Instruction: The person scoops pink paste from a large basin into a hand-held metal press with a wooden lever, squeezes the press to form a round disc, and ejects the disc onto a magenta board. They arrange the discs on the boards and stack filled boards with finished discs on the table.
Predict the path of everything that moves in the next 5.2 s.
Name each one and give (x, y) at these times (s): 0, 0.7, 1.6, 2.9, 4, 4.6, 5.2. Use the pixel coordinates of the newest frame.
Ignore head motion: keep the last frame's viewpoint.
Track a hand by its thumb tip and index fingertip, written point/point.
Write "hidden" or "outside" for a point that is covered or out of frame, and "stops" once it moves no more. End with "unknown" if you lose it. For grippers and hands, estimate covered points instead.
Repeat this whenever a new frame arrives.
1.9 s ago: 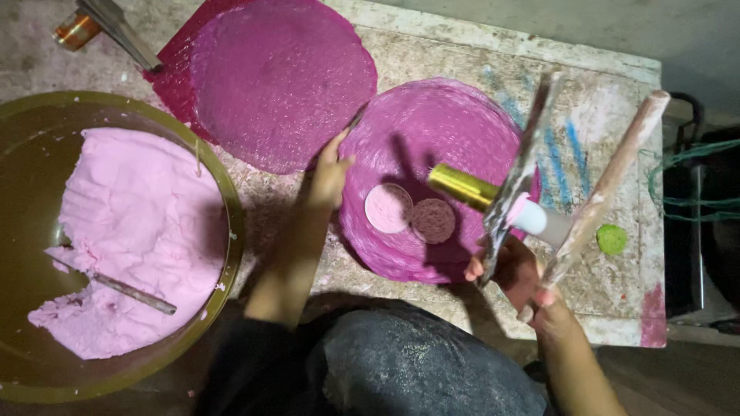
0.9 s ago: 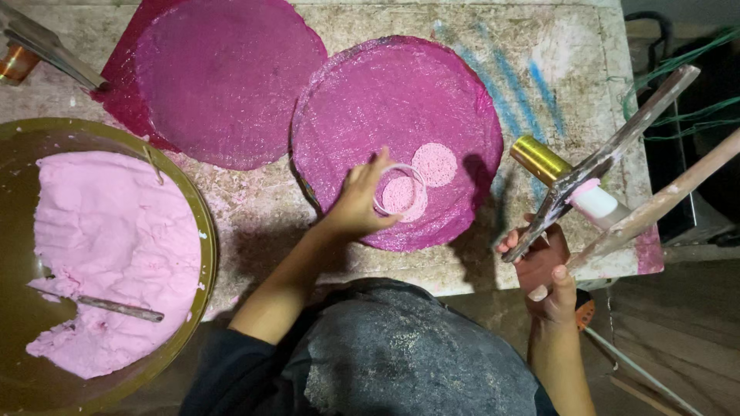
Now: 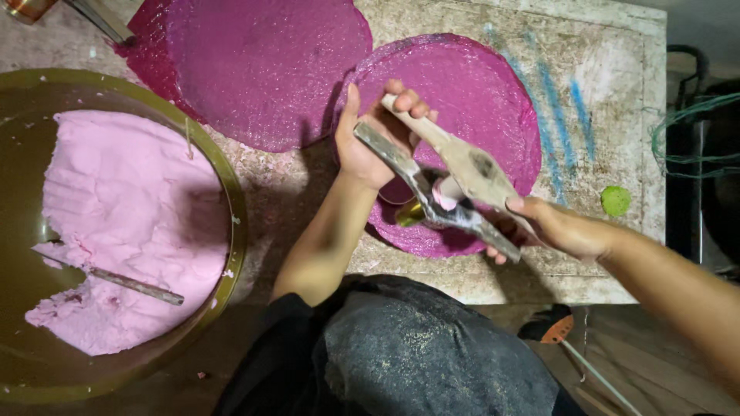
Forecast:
press body with brass cylinder and handles: (437, 206) (421, 174) (414, 175) (504, 194) (526, 198) (515, 187) (418, 168)
wooden plunger with white piston: (472, 169) (444, 149) (431, 144) (542, 207) (566, 204) (559, 187) (436, 137)
small white ring mold: (394, 187) (394, 187) (394, 187) (395, 177) (384, 130) (385, 148) hidden
left hand: (343, 85)/(398, 83) (339, 76)/(360, 90) (324, 60)/(351, 78) (381, 182)/(385, 179) (387, 166)/(363, 87) (374, 174)/(374, 170) (306, 60)/(361, 73)
right hand: (512, 197)/(479, 230) (473, 173)/(484, 202) (455, 168)/(459, 199) (542, 264)/(497, 239) (548, 261)/(502, 234) (543, 249)/(493, 225) (469, 156)/(469, 195)

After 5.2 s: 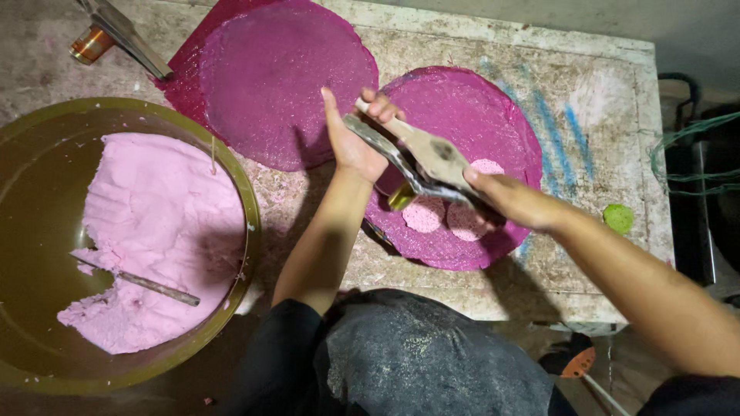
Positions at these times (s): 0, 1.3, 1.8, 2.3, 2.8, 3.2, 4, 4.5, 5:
press body with brass cylinder and handles: (421, 185) (422, 157) (417, 315) (224, 329) (182, 311) (141, 289) (128, 323) (91, 306) (78, 317)
wooden plunger with white piston: (437, 156) (443, 133) (472, 357) (457, 356) (180, 209) (99, 215) (57, 258) (35, 242) (17, 252)
long narrow metal spatula: (146, 282) (146, 282) (146, 282) (146, 282) (146, 282) (146, 282) (146, 282) (193, 288) hidden
left hand: (319, 89)/(367, 99) (320, 84)/(371, 92) (451, 329)/(464, 305) (283, 345)/(290, 311) (216, 298)/(226, 299) (169, 296)/(172, 285) (152, 318)/(151, 307) (122, 284)/(113, 279) (105, 282)/(73, 273)
right hand: (469, 173)/(471, 211) (473, 149)/(479, 160) (515, 349)/(510, 279) (496, 346)/(503, 306) (380, 167)/(376, 140) (384, 176)/(388, 164) (330, 181)/(294, 178) (199, 269)/(203, 246) (218, 229)/(231, 217)

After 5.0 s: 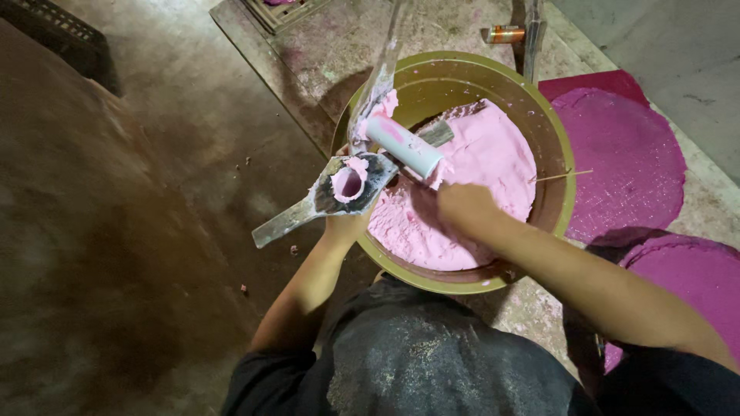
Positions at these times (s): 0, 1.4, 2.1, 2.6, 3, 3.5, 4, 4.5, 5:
press body with brass cylinder and handles: (349, 183) (426, 194) (405, 194) (389, 181) (378, 144) (400, 136) (399, 183) (397, 174) (396, 148)
wooden plunger with white piston: (372, 116) (474, 142) (459, 157) (441, 130) (407, 62) (419, 66) (458, 152) (455, 136) (431, 72)
long narrow metal spatula: hidden (493, 201) (454, 213) (470, 206) (434, 201) (445, 190) (441, 177) (437, 162) (432, 146)
left hand: (383, 177)/(379, 156) (425, 196)/(427, 156) (418, 204)/(417, 156) (412, 181)/(405, 131) (399, 128)/(384, 87) (402, 131)/(393, 88) (421, 194)/(425, 149) (417, 188)/(421, 145) (410, 142)/(392, 93)
right hand: (436, 203)/(448, 203) (524, 220)/(507, 198) (488, 233)/(477, 215) (503, 219)/(497, 203) (451, 229)/(441, 197) (466, 219)/(455, 187) (460, 211)/(460, 193) (461, 205)/(459, 193) (459, 195)/(448, 152)

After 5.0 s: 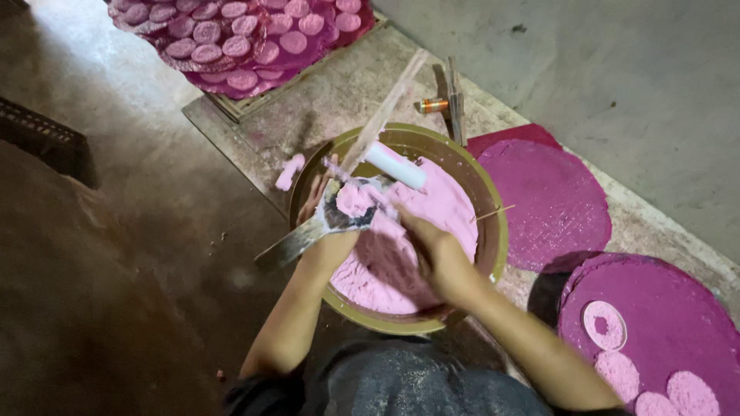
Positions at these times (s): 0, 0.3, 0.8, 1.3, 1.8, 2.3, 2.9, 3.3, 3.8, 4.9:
press body with brass cylinder and handles: (349, 203) (355, 192) (304, 159) (418, 280) (512, 364) (669, 376) (611, 323) (613, 322) (724, 392) outside
wooden plunger with white piston: (370, 139) (364, 127) (332, 105) (571, 264) (598, 401) outside (663, 332) (662, 331) outside outside
small white ring mold: (605, 326) (605, 326) (605, 326) (605, 326) (605, 326) (605, 326) (605, 326) (605, 326) (605, 326) (574, 317)
round magenta mesh tray: (653, 347) (653, 347) (653, 347) (653, 347) (653, 347) (653, 347) (653, 347) (653, 347) (617, 351) (644, 347)
long narrow metal spatula: (379, 199) (419, 210) (421, 237) (417, 235) stops
left hand: (362, 197)/(339, 158) (370, 193)/(357, 159) (332, 178)/(332, 162) (451, 315)/(438, 289) (536, 401)/(558, 377) (670, 249)/outside (601, 227)/(628, 228) (621, 217)/(656, 229) (570, 266)/(572, 248) (555, 344)/(576, 274)
right hand: (413, 239)/(397, 202) (437, 247)/(427, 216) (441, 263)/(429, 216) (581, 277)/(628, 206) outside/(632, 396) outside (683, 375)/(631, 400) (671, 376)/(625, 400) outside/(708, 413) outside

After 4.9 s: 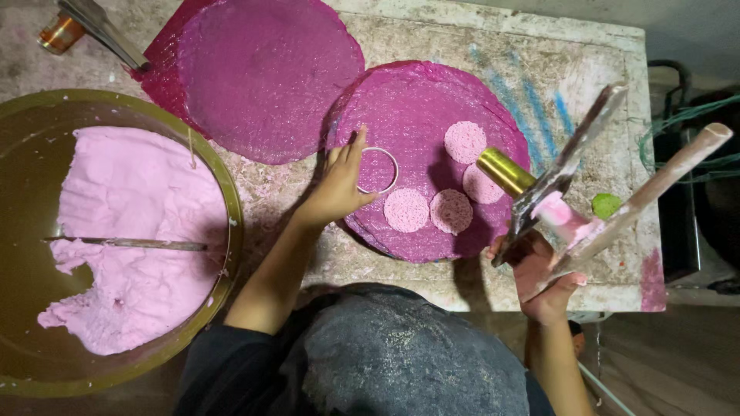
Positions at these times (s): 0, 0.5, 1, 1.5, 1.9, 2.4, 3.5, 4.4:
press body with brass cylinder and handles: (541, 194) (408, 212) (376, 178) (380, 155) (389, 173) (376, 147) (580, 210) (422, 165)
wooden plunger with white piston: (619, 220) (451, 180) (398, 148) (403, 137) (407, 148) (400, 134) (627, 219) (444, 144)
small white ring mold: (375, 170) (378, 178) (378, 178) (378, 178) (378, 178) (378, 178) (419, 160) (429, 172)
left hand: (383, 198)/(362, 123) (323, 107)/(391, 81) (288, 94)/(304, 95) (299, 70)/(315, 78) (305, 91)/(322, 95) (297, 70)/(321, 77) (410, 185)/(416, 120) (339, 74)/(375, 92)
right hand: (590, 282)/(514, 229) (482, 198)/(446, 230) (429, 163)/(447, 214) (430, 155)/(444, 176) (435, 163)/(456, 195) (430, 152)/(435, 162) (621, 276)/(560, 245) (472, 160)/(484, 195)

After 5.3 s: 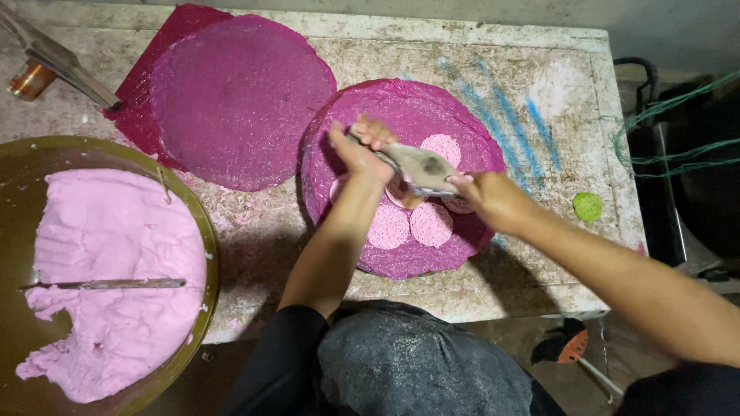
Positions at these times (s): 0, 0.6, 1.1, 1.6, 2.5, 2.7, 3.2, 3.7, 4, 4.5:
press body with brass cylinder and handles: (409, 183) (360, 291) (126, 394) (8, 360) (13, 359) outside (96, 297) (51, 291) (47, 280) (103, 283)
wooden plunger with white piston: (424, 165) (425, 324) (342, 374) outside outside outside (74, 224) outside outside (72, 202)
long narrow metal spatula: (106, 283) (106, 283) (106, 283) hidden hidden (202, 299) (146, 250) (68, 264) (161, 222) (147, 250)
left hand: (328, 106)/(361, 119) (467, 384)/(487, 343) outside/(200, 392) (70, 334)/(58, 325) (37, 323)/outside (18, 319)/outside (120, 292)/(65, 272) (65, 276)/outside (67, 270)/(16, 263) (88, 268)/(26, 245)
right hand: (454, 179)/(468, 207) (477, 320)/(493, 225) (372, 367)/(378, 317) (145, 249)/(114, 223) (178, 311)/(167, 303) (208, 300)/(199, 303) (170, 250)/(158, 242) (132, 282)/(68, 267) (219, 240)/(195, 223) (155, 249)/(164, 243)

